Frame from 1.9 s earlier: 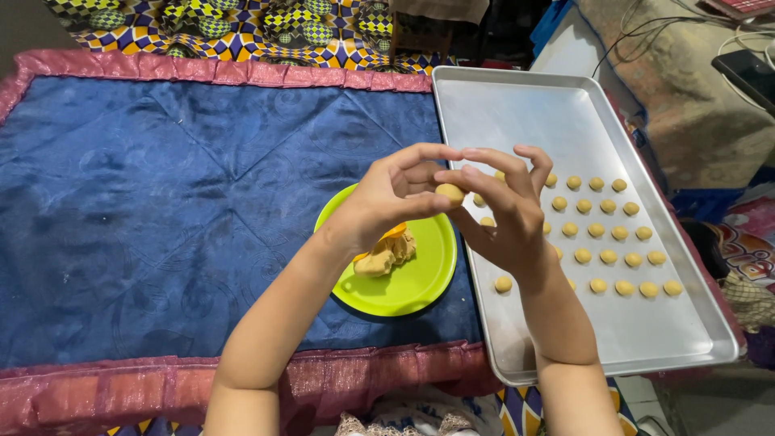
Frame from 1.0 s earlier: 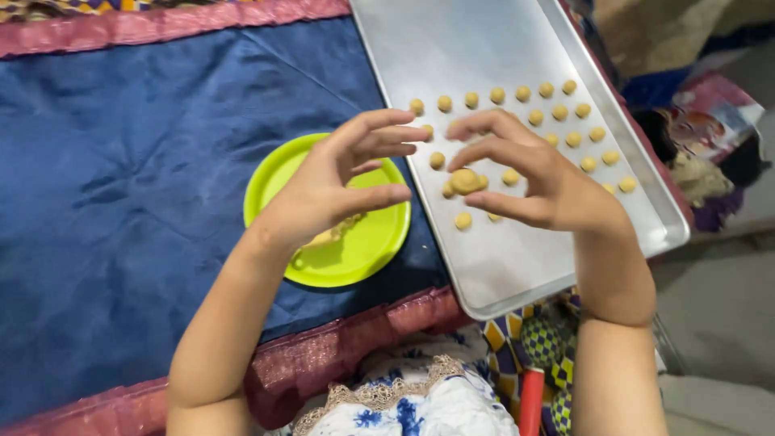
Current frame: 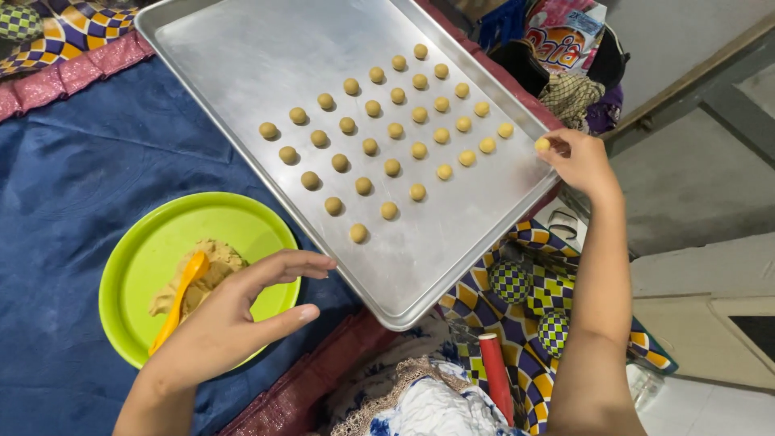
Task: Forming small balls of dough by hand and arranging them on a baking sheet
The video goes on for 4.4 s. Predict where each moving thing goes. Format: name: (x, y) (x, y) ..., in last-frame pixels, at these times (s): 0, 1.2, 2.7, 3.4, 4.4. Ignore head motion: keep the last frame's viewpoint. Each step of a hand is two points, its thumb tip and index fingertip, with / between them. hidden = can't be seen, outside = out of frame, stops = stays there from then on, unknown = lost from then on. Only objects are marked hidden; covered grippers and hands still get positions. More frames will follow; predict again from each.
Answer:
small dough ball: (544, 145) (545, 145) hidden hidden (495, 179)
left hand: (312, 311)/(331, 271) (304, 308)/(321, 270) (302, 311)/(319, 271) (294, 315)/(313, 273) (283, 326)/(308, 278)
right hand: (542, 156)/(546, 139) (544, 151)/(547, 137) (502, 152)/(482, 141) (470, 150)/(438, 131) (411, 180)/(378, 162)

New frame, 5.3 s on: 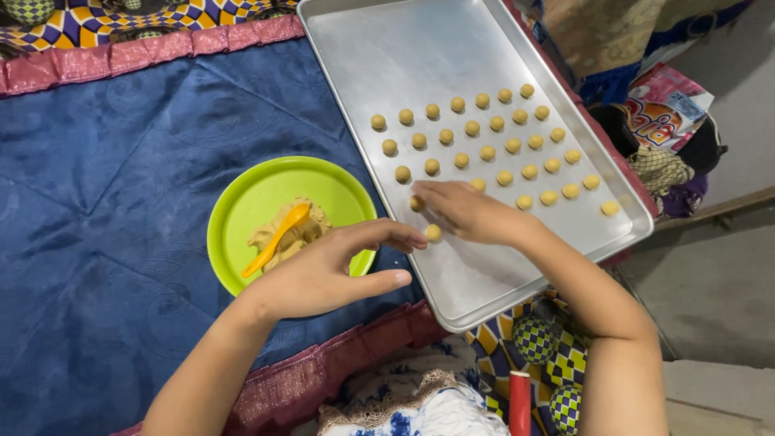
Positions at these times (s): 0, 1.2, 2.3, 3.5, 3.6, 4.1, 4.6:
orange plastic measuring spoon: (277, 237) (277, 237) (277, 237) (232, 217) stops
left hand: (400, 280)/(422, 244) (404, 277)/(421, 246) (393, 280)/(417, 246) (222, 229)/(232, 225) stops
right hand: (441, 220)/(417, 190) (548, 211)/(519, 195) (483, 237)/(457, 220) (317, 244)/(314, 210) (321, 238)/(315, 212) (324, 222)/(313, 214) (323, 194)/(304, 192)

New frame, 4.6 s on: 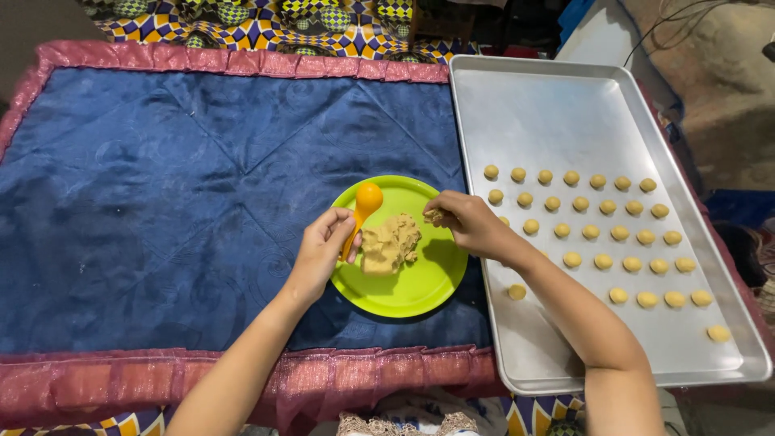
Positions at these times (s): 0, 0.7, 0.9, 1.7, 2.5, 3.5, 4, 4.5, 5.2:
orange plastic measuring spoon: (360, 214) (361, 218) (364, 220) (368, 223) (361, 218) (366, 221) (366, 221) (379, 230) (395, 256)
small piece of dough: (434, 217) hidden hidden (431, 213) (435, 216) (439, 207) (435, 211) (432, 221) (415, 243)
left hand: (352, 220)/(362, 218) (354, 221)/(364, 222) (356, 224)/(365, 224) (360, 226)/(369, 226) (365, 229)/(370, 231) (362, 231)/(365, 220) (364, 233)/(368, 221) (371, 240)/(378, 232) (391, 264)/(398, 259)
right hand: (438, 216)/(424, 211) (405, 221)/(396, 217) (404, 228)/(401, 226) (433, 230)/(414, 192) (442, 217)/(423, 206) (434, 217)/(425, 184) (442, 210)/(423, 201) (433, 224)/(426, 198) (408, 243)/(409, 223)

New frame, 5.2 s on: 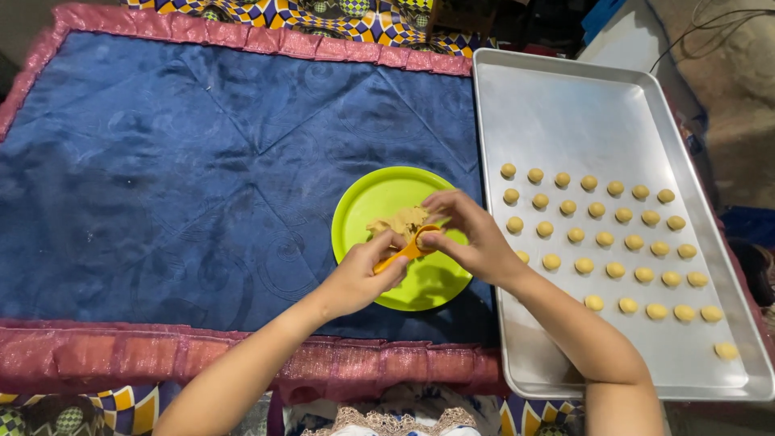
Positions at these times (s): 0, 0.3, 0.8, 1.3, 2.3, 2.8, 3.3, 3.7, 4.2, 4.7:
orange plastic measuring spoon: (407, 251) (409, 253) (410, 254) (409, 252) (404, 250) (408, 222) (411, 228) (418, 238) stops
small piece of dough: (429, 239) (427, 241) (428, 242) (429, 239) hidden hidden (467, 194) hidden hidden hidden
left hand: (402, 258)/(409, 254) (403, 260)/(410, 256) (401, 261)/(411, 260) (407, 258)/(412, 258) (405, 257)/(409, 253) (401, 222)/(398, 226) (478, 163)/(505, 112) (479, 179)/(501, 161) (453, 179)/(488, 162) (430, 160)/(480, 140)
right hand: (422, 238)/(424, 218) (425, 241)/(411, 235) (431, 233)/(412, 235) (423, 244)/(412, 231) (418, 234)/(411, 223) (451, 193)/(444, 173) (432, 191)/(464, 126) (454, 237)/(489, 165) (441, 246)/(432, 170) (436, 318)/(383, 222)

